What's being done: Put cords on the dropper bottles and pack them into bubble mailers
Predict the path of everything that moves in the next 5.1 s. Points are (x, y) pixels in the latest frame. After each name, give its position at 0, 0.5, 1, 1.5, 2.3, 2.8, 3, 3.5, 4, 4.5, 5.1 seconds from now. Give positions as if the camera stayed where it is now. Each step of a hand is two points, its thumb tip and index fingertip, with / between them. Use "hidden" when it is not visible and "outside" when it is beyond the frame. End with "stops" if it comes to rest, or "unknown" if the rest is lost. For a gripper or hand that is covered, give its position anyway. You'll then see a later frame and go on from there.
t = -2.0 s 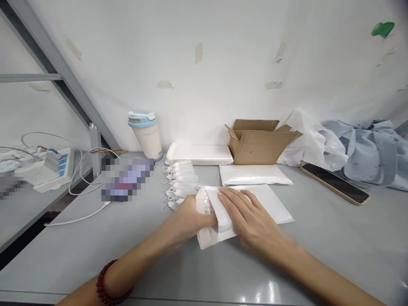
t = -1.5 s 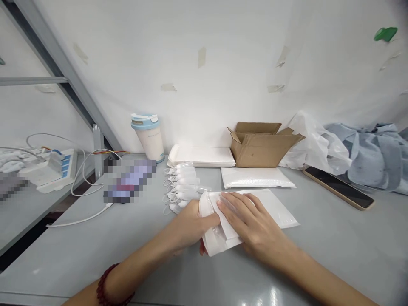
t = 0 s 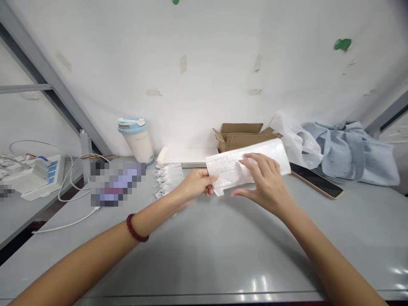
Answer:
white bubble mailer: (249, 165) (246, 175) (250, 175) (239, 171) stops
white bubble mailer: (188, 155) (188, 155) (197, 154) (189, 152) (213, 174) (238, 204) (240, 204) (243, 207) (244, 209) (244, 208) (245, 205)
left hand: (221, 177)/(217, 186) (206, 161)/(205, 160) (197, 161)/(198, 157) (193, 157)/(195, 158) (169, 164)/(172, 159) (206, 197)/(207, 203) (197, 188)/(194, 204) (184, 188)/(189, 179) (182, 184)/(189, 179) (173, 167)/(170, 162) (194, 185)/(195, 183)
right hand: (232, 189)/(239, 165) (247, 176)/(238, 172) (236, 180)/(230, 174) (232, 187)/(232, 168) (235, 191)/(219, 175) (217, 215)/(208, 184) (220, 214)/(208, 187) (224, 207)/(213, 189) (224, 208)/(212, 191) (224, 208)/(213, 190) (223, 202)/(218, 184)

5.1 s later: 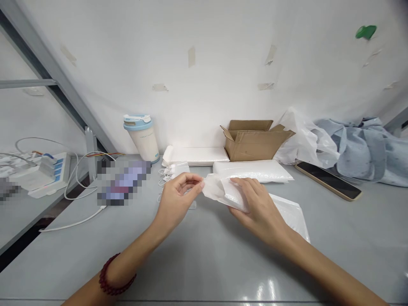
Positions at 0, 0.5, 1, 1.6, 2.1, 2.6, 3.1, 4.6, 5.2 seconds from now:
small dropper bottle with cord: hidden hidden (200, 188) (198, 173) hidden hidden hidden hidden hidden
left hand: (204, 184)/(205, 182) (200, 187)/(207, 184) (200, 189)/(204, 198) (195, 171)/(189, 168) (215, 196)/(221, 197) (208, 198)/(211, 195) (183, 178)/(188, 167) (203, 184)/(202, 183) (203, 182)/(199, 180)
right hand: (233, 203)/(229, 183) (236, 200)/(231, 182) (238, 198)/(236, 177) (235, 200)/(233, 179) (235, 203)/(230, 184) (234, 207)/(225, 189) stops

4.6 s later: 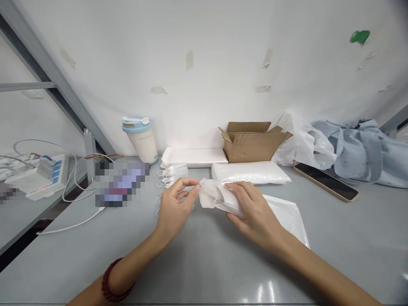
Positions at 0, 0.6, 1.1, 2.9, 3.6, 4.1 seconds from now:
white bubble mailer: (256, 209) (256, 210) (257, 207) (299, 207) (239, 197) (231, 192)
left hand: (200, 186)/(200, 185) (200, 184)/(196, 182) (200, 187)/(202, 188) (195, 185)/(206, 200) (203, 194)/(209, 208) (208, 199)/(207, 220)
right hand: (233, 208)/(224, 188) (232, 211)/(222, 191) (234, 206)/(227, 185) (287, 182)/(274, 170) (248, 204)/(225, 181) (239, 202)/(221, 187)

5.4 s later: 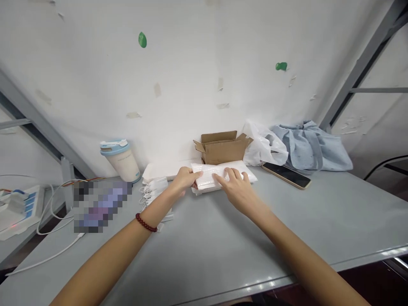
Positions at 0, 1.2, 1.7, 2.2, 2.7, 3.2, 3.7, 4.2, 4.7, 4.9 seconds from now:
white bubble mailer: (171, 169) (182, 166) (171, 172) (183, 183) (192, 200) (210, 214) (210, 210) stops
small dropper bottle with cord: hidden hidden hidden hidden hidden (156, 184) (156, 184) (158, 183) (158, 184) (168, 202)
left hand: (205, 171)/(202, 180) (184, 165)/(182, 159) (173, 178)/(177, 182) (166, 189)/(169, 189) (163, 194)/(168, 189) (182, 208)/(179, 221) (150, 186)/(151, 185) (149, 191)/(152, 189) (147, 187)/(147, 187) (165, 198)/(163, 198)
right hand: (230, 182)/(215, 174) (219, 183)/(214, 175) (204, 194)/(210, 169) (218, 189)/(203, 181) (207, 214)/(191, 190) (200, 229)/(184, 202) (205, 216)/(191, 199) stops

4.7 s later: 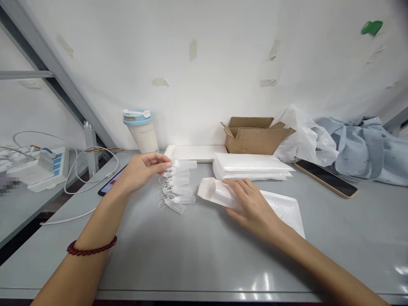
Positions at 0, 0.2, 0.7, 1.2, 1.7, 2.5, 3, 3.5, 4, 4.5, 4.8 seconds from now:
white bubble mailer: (254, 205) (252, 205) (252, 205) (250, 207) (251, 206) (248, 207) (253, 210) (257, 212) (253, 210) (250, 216) (249, 217)
small dropper bottle with cord: (186, 164) (197, 186) hidden hidden hidden hidden hidden hidden hidden hidden hidden
small dropper bottle with cord: (186, 200) (186, 200) (186, 200) (184, 199) (196, 191) hidden hidden hidden hidden hidden hidden
small dropper bottle with cord: (175, 207) (175, 207) (175, 207) (175, 207) (175, 207) (174, 211) (182, 189) hidden hidden hidden hidden
left hand: (173, 165)/(171, 165) (192, 181)/(188, 180) (180, 189)/(177, 189) (168, 205)/(170, 209) (182, 187)/(179, 192) (178, 210)/(183, 206) (184, 191)/(183, 187) (203, 201)/(200, 216) (211, 208)/(218, 203) (220, 213)/(214, 217) (219, 215)/(212, 218)
right hand: (231, 205)/(221, 185) (230, 205)/(220, 184) (230, 205)/(220, 185) (228, 207)/(218, 188) (231, 209)/(223, 178) (232, 212)/(219, 186) (231, 215)/(222, 183) (235, 213)/(222, 182) (238, 213)/(223, 187) (232, 228)/(212, 200) (228, 225)/(211, 198)

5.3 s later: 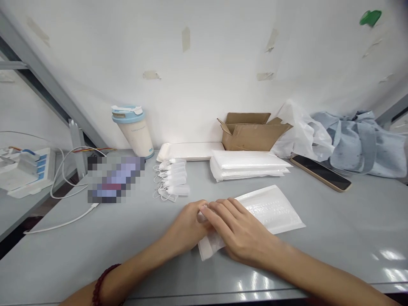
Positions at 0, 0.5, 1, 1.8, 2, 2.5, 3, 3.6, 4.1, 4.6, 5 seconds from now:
white bubble mailer: (253, 218) (245, 217) (241, 205) (252, 204) (253, 204) (262, 199) (279, 188) (255, 156) (253, 155) stops
white bubble mailer: (189, 150) (189, 150) (189, 150) (189, 150) (189, 150) (189, 150) (189, 150) (189, 150) (189, 150) (195, 149) (186, 140)
left hand: (216, 220)/(210, 223) (212, 211)/(201, 218) (212, 215)/(208, 221) (208, 206)/(211, 200) (204, 207)/(213, 205) (213, 214)/(219, 209) (230, 194)/(227, 204) (220, 154)/(216, 163) (197, 157)/(196, 157) (199, 155)/(198, 152) (180, 137)/(184, 140)
right hand: (223, 224)/(201, 210) (225, 219)/(207, 203) (225, 209)/(212, 196) (223, 211)/(214, 208) (220, 213)/(213, 212) (221, 209)/(220, 211) (239, 193)/(245, 185) (260, 162)/(250, 161) (263, 161)/(255, 156) (258, 163)/(252, 158) (260, 164)/(251, 157)

